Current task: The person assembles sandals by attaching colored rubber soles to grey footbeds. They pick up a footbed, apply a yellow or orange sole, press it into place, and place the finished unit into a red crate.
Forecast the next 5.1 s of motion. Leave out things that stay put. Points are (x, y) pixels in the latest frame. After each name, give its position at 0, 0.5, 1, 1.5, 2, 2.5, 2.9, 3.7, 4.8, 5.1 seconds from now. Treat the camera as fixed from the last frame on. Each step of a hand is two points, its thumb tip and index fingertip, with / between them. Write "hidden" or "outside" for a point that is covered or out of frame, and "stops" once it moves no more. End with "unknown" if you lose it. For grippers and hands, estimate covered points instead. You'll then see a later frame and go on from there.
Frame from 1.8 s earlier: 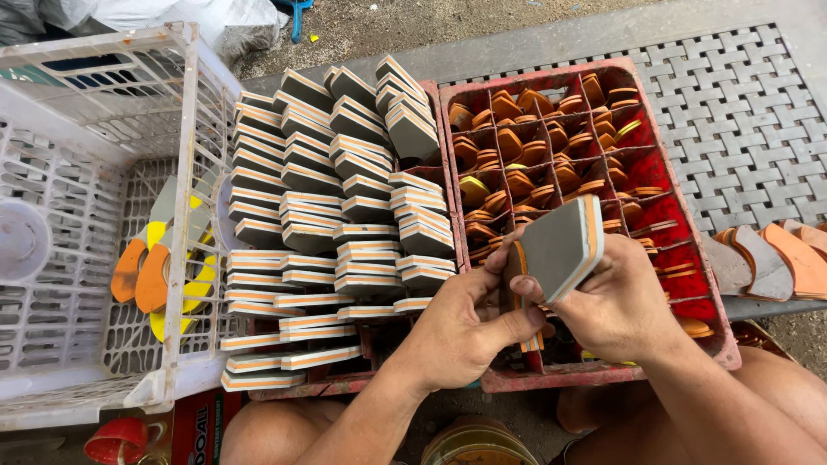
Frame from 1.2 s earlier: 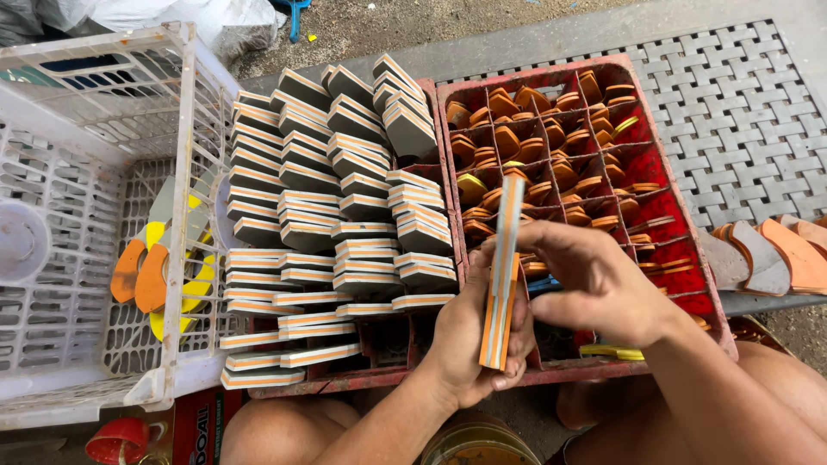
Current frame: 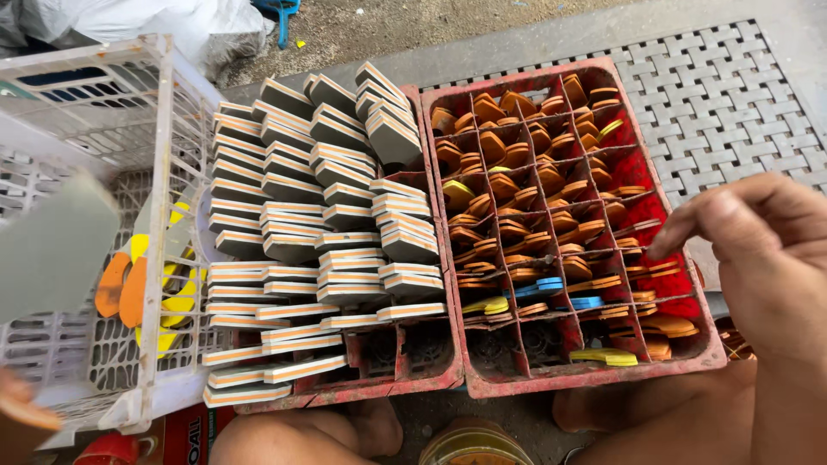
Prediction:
grey foam footbed with orange-striped edge: (305, 369) (305, 369) (310, 374) (286, 404) (539, 328) (561, 294) (526, 266) (534, 303) (545, 261) (559, 253)
curved orange rubber sole piece: hidden hidden hidden hidden hidden hidden hidden (630, 343) (501, 278) (520, 271)
right hand: (713, 197)/(693, 214) (654, 233)/(655, 236) (649, 252)/(655, 247) (638, 333)/(636, 321) (561, 368)/(555, 287) (602, 319)/(604, 267) (630, 340)/(637, 318) (652, 340)/(661, 323) (527, 294)/(532, 253) (529, 280)/(534, 254)

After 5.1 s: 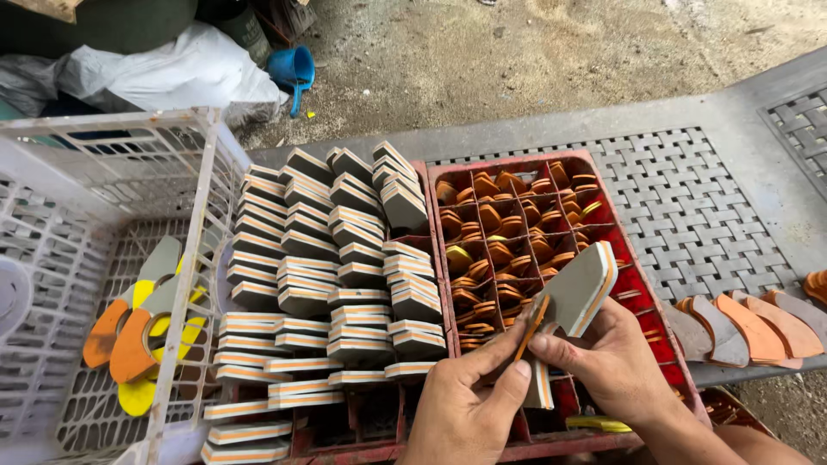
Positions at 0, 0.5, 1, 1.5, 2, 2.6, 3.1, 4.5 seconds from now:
grey foam footbed with orange-striped edge: (563, 314) (570, 304) (562, 310) (557, 307) (553, 305) (549, 305) (573, 315) (562, 308)
curved orange rubber sole piece: (531, 331) (502, 337) (517, 341) (517, 343) (522, 341) stops
left hand: (527, 367)/(534, 319) (526, 369)/(509, 309) (527, 377)/(504, 322) (536, 381)/(511, 327) (538, 377)/(528, 331) (541, 383)/(531, 340) (541, 373)/(516, 313) (538, 377)/(527, 328)
right hand: (536, 339)/(539, 314) (551, 329)/(541, 293) (534, 334)/(525, 312) (529, 337)/(523, 314) (529, 339)/(525, 319) (526, 341)/(522, 321) (536, 335)/(531, 312) (535, 336)/(530, 312)

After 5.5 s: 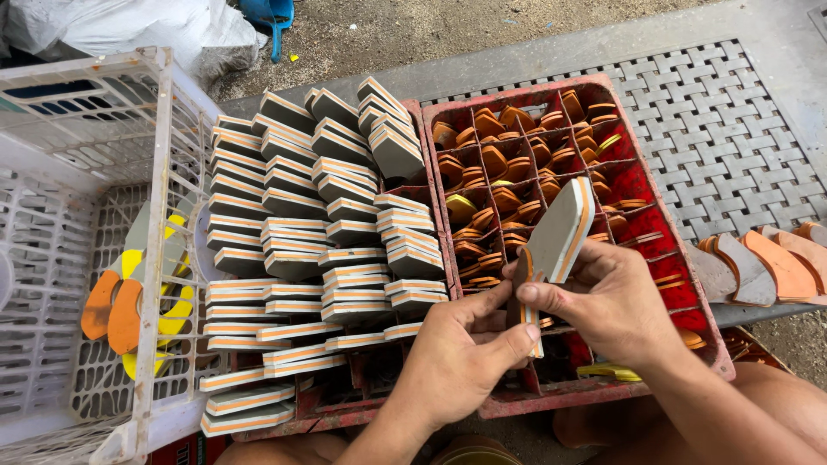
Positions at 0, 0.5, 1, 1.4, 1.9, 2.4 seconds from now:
grey foam footbed with orange-striped edge: (552, 257) (556, 273) (556, 274) (555, 293) (582, 245) (600, 278)
curved orange rubber sole piece: (521, 292) (524, 309) (525, 310) (535, 330) (543, 305) (572, 347)
left hand: (534, 335)/(539, 296) (534, 343)/(532, 309) (537, 347)/(543, 315) (536, 358)/(550, 337) (532, 330)/(530, 314) (563, 379)/(573, 330)
right hand: (528, 292)/(525, 267) (533, 300)/(530, 275) (539, 304)/(533, 277) (564, 301)/(538, 284) (566, 288)/(522, 255) (602, 317)/(533, 297)

